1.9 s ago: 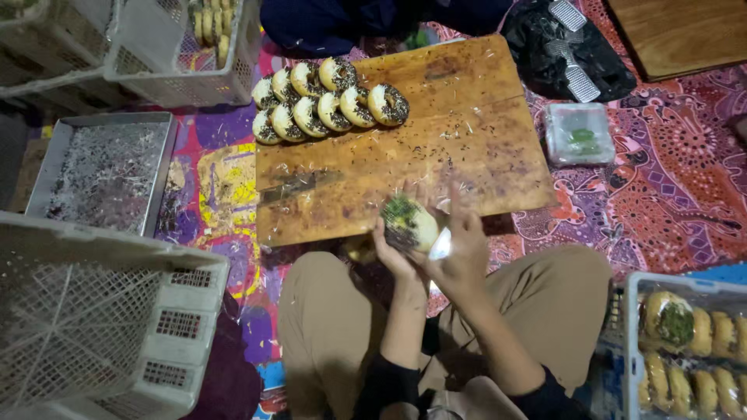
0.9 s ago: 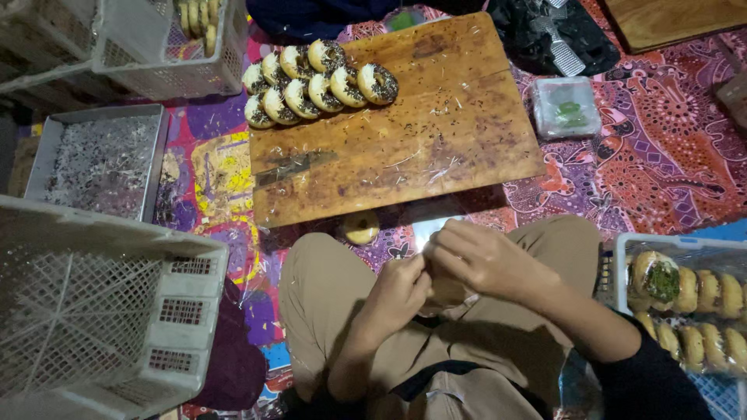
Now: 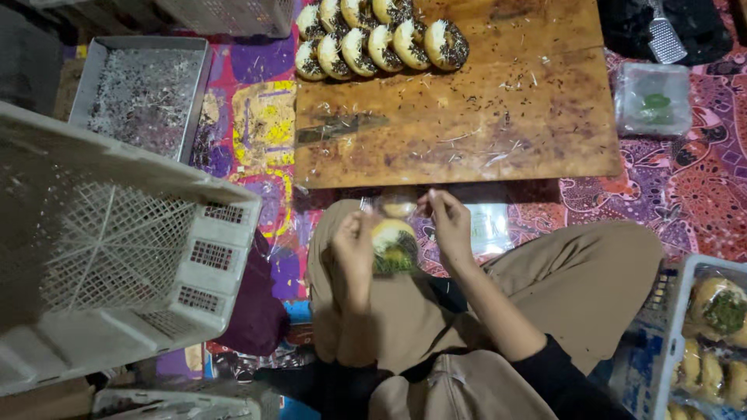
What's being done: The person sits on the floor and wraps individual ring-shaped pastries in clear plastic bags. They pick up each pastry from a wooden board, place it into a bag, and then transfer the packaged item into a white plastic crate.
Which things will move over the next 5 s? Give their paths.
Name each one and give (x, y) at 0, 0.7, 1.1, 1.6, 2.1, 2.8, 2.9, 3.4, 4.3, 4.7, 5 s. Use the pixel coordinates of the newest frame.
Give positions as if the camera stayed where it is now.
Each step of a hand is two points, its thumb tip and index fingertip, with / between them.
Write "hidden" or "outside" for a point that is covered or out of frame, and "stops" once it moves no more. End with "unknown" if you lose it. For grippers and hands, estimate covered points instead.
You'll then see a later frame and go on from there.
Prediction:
sprinkled donut in clear bag: (393, 246) (370, 252) (396, 211) hidden hidden hidden hidden hidden hidden hidden hidden
sprinkled donut: (446, 45) (446, 45) (446, 45) (446, 45) (442, 39) (430, 112) (428, 125) (375, 192) (451, 313) (384, 249) (383, 281)
clear plastic bag with green logo: hidden (481, 224) (472, 234) (495, 231) (321, 173) (346, 188) (343, 180) (367, 190) (449, 306) (381, 252) (385, 291)
left hand: (366, 209)/(376, 218) (348, 268)/(345, 259) (382, 200)/(374, 196) (528, 239)/(540, 232) (303, 181)/(311, 173) (319, 190)/(342, 171) (319, 186)/(344, 165) (344, 199)/(356, 159) (434, 274)/(442, 271) (380, 254)/(373, 232) (354, 246)/(353, 238)
right hand: (430, 200)/(418, 210) (397, 251)/(396, 255) (480, 219)/(484, 211) (517, 248)/(518, 224) (425, 52)/(478, 41) (420, 138)/(453, 105) (426, 148)/(451, 112) (393, 229)/(395, 168) (466, 280)/(452, 259) (463, 244)/(491, 187) (393, 245)/(382, 227)

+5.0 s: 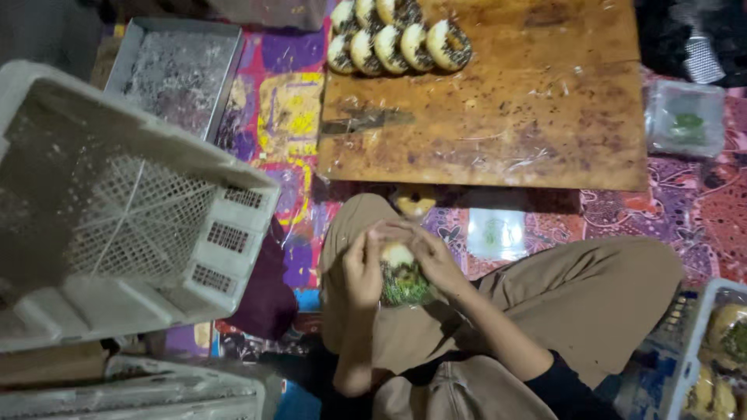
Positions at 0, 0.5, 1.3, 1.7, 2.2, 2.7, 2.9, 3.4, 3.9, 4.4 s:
sprinkled donut: (400, 272) (382, 252) (411, 204) hidden hidden hidden hidden hidden hidden hidden
sprinkled donut: (448, 45) (448, 45) (448, 45) (448, 45) (450, 71) (450, 93) (435, 177) (405, 211) (462, 327) (394, 256)
clear plastic bag with green logo: (402, 280) (382, 254) (411, 204) hidden hidden hidden hidden hidden hidden hidden
clear plastic bag with green logo: (496, 233) (496, 233) (484, 236) (483, 178) (329, 183) (348, 162) (378, 166) (399, 215) (464, 329) (392, 264)
left hand: (373, 237)/(373, 230) (365, 265)/(362, 262) (422, 215)/(404, 198) (462, 223)/(455, 194) (303, 206)/(320, 189) (323, 170)/(346, 157) (345, 169)/(366, 151) (363, 200)/(368, 190) (442, 275)/(435, 286) (390, 259)/(381, 234)
right hand: (411, 240)/(401, 222) (412, 255)/(416, 263) (496, 240)/(496, 240) (456, 236)/(457, 202) (437, 88)/(475, 39) (433, 115)/(493, 61) (432, 192)/(507, 122) (415, 227)/(412, 217) (465, 288)/(447, 269) (522, 222)/(553, 176)

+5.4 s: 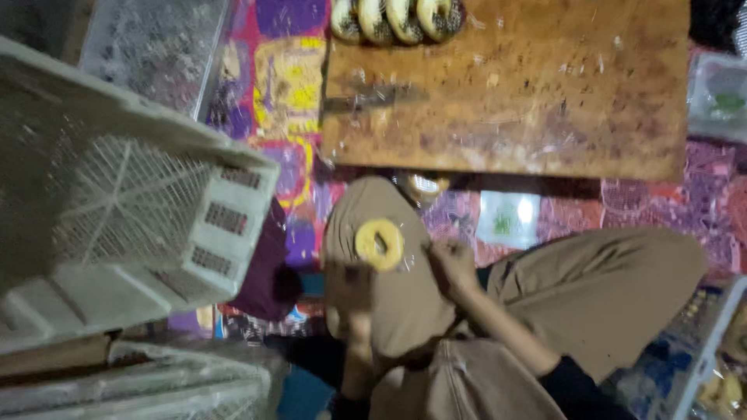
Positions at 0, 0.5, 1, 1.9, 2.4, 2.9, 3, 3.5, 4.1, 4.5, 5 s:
sprinkled donut in clear bag: hidden hidden hidden (404, 280) outside hidden hidden hidden hidden hidden hidden
sprinkled donut: hidden hidden hidden (407, 301) outside hidden hidden hidden hidden hidden hidden
sprinkled donut: (379, 244) (375, 241) (426, 196) (412, 323) outside hidden hidden hidden hidden hidden hidden
sprinkled donut: (439, 16) (439, 16) (439, 16) (439, 16) (439, 16) (439, 16) (439, 16) (439, 16) (439, 16) (449, 25) (479, 86)
donut in clear bag: hidden hidden hidden (401, 259) outside hidden hidden hidden hidden hidden hidden
clear plastic bag with green logo: (383, 247) (380, 246) (425, 197) hidden hidden hidden hidden hidden hidden hidden hidden
clear plastic bag with green logo: (508, 219) (508, 219) (508, 219) (508, 219) (508, 219) (508, 219) (508, 219) (510, 234) (453, 174) (343, 181) (373, 164)
left hand: (367, 265)/(360, 272) (362, 258)/(355, 265) (419, 183)/(407, 176) (384, 297)/(368, 253) (603, 418)/(623, 306) (545, 320)/(539, 255) (490, 291)/(490, 248) (443, 273)/(443, 262) (439, 173)/(448, 163) (316, 180)/(323, 164) (348, 157)/(370, 142)
right hand: (428, 245)/(435, 250) (442, 215)/(445, 211) (437, 196)/(453, 192) (416, 340)/(434, 245) outside outside outside (528, 221)/(531, 217) (473, 213)/(478, 183) (436, 33)/outside (467, 108)/(517, 52)

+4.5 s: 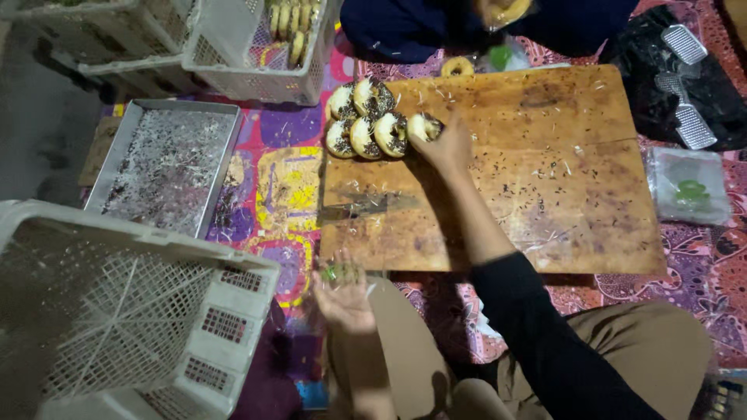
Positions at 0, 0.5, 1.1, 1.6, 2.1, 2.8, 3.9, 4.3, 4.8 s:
sprinkled donut: (425, 131) (458, 182) (418, 271) outside (457, 374) (409, 329) (428, 335) (431, 349) (443, 355)
clear plastic bag with green logo: (337, 274) (366, 256) (411, 271) outside (457, 380) (411, 335) (429, 340) (434, 356) (446, 360)
left hand: (311, 280)/(318, 263) (341, 255)/(361, 238) (394, 272)/(402, 248) (498, 379)/(507, 375) (453, 376)/(458, 358) (383, 311)/(389, 313) (408, 340)/(410, 322) (417, 359)/(401, 357) (434, 385)/(422, 377)
right hand: (414, 143)/(457, 110) (449, 205)/(486, 160) (440, 319)/(440, 309) (519, 408)/(516, 388) (664, 286)/(670, 250) (436, 297)/(430, 300) (446, 304)/(448, 307) (451, 314)/(452, 315) (454, 318)/(456, 320)

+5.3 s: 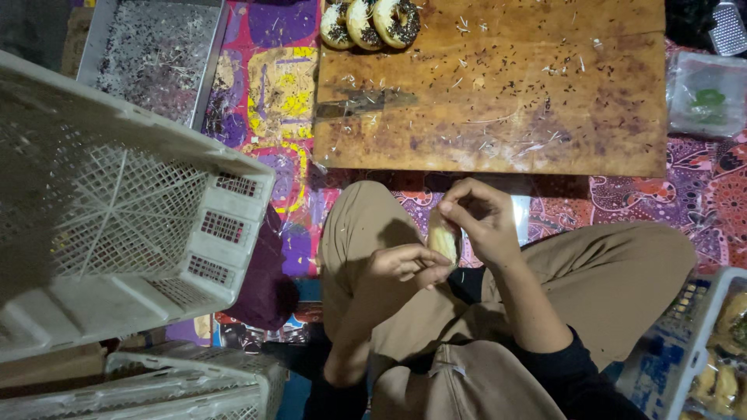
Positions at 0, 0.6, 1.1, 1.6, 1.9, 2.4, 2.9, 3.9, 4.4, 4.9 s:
sprinkled donut: (442, 241) (457, 241) (461, 205) (415, 244) (372, 200) (439, 201) (441, 192) stops
sprinkled donut: (397, 22) (397, 22) (397, 22) (397, 22) (397, 22) (397, 22) (397, 22) (429, 85) (398, 182) (413, 214)
clear plastic bag with green logo: (442, 243) (457, 243) (461, 207) (416, 248) (374, 204) (439, 201) (441, 191) stops
clear plastic bag with green logo: hidden hidden hidden hidden (494, 214) (490, 227) (504, 225) (334, 172) (346, 173) (409, 210)
left hand: (443, 272)/(448, 264) (457, 273)/(460, 265) (391, 236)/(391, 238) (382, 235)/(389, 233) (347, 234)/(350, 219) (425, 186)/(416, 190) (542, 237)/(544, 225) (301, 173)/(317, 150) (322, 173)/(333, 133) (369, 198)/(359, 194)
right hand: (443, 206)/(445, 208) (450, 205)/(455, 207) (487, 195)/(489, 197) (438, 191)/(437, 197) (408, 202)/(409, 209) (506, 192)/(507, 177) (537, 242)/(528, 227) (450, 120)/(487, 55) (403, 204)/(457, 123) (429, 231)/(430, 221)

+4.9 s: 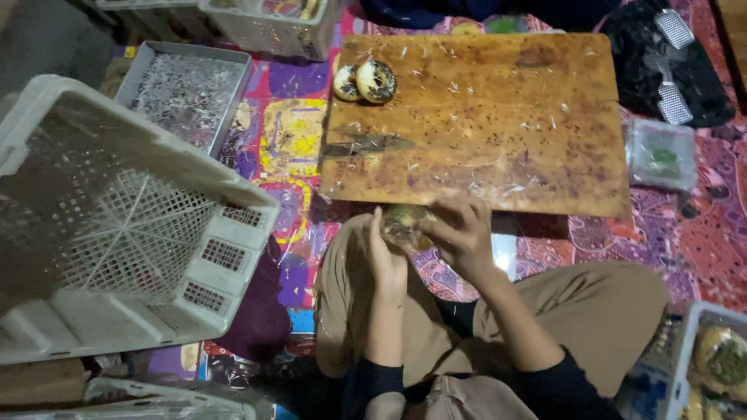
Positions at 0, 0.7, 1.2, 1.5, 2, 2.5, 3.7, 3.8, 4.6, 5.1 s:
sprinkled donut: (406, 226) (458, 303) (420, 241) (401, 275) (377, 258) (440, 224) hidden hidden (437, 221) hidden
sprinkled donut: (375, 82) (375, 82) (375, 82) (375, 82) (375, 82) (375, 82) (348, 88) (370, 104) (462, 147) (473, 218)
clear plastic bag with green logo: (403, 224) (460, 297) (419, 239) (403, 281) (378, 262) (439, 224) hidden hidden (437, 221) hidden
clear plastic bag with green logo: hidden hidden hidden hidden (484, 252) (488, 258) (303, 227) (299, 225) (382, 177) (412, 188)
left hand: (366, 219)/(356, 217) (439, 280)/(437, 281) (411, 279)/(373, 248) (376, 240)/(383, 250) (362, 264)/(360, 270) (420, 227)/(403, 219) (268, 240)/(279, 218) (280, 234)/(292, 217) (356, 182)/(379, 166) (385, 186)/(405, 173)
right hand: (421, 236)/(422, 227) (474, 266)/(463, 248) (411, 269)/(428, 217) (414, 239)/(401, 236) (417, 266)/(414, 274) (469, 258)/(469, 236) (339, 105)/(355, 53) (368, 123)/(375, 66) (477, 170)/(478, 128) (478, 243)/(503, 214)

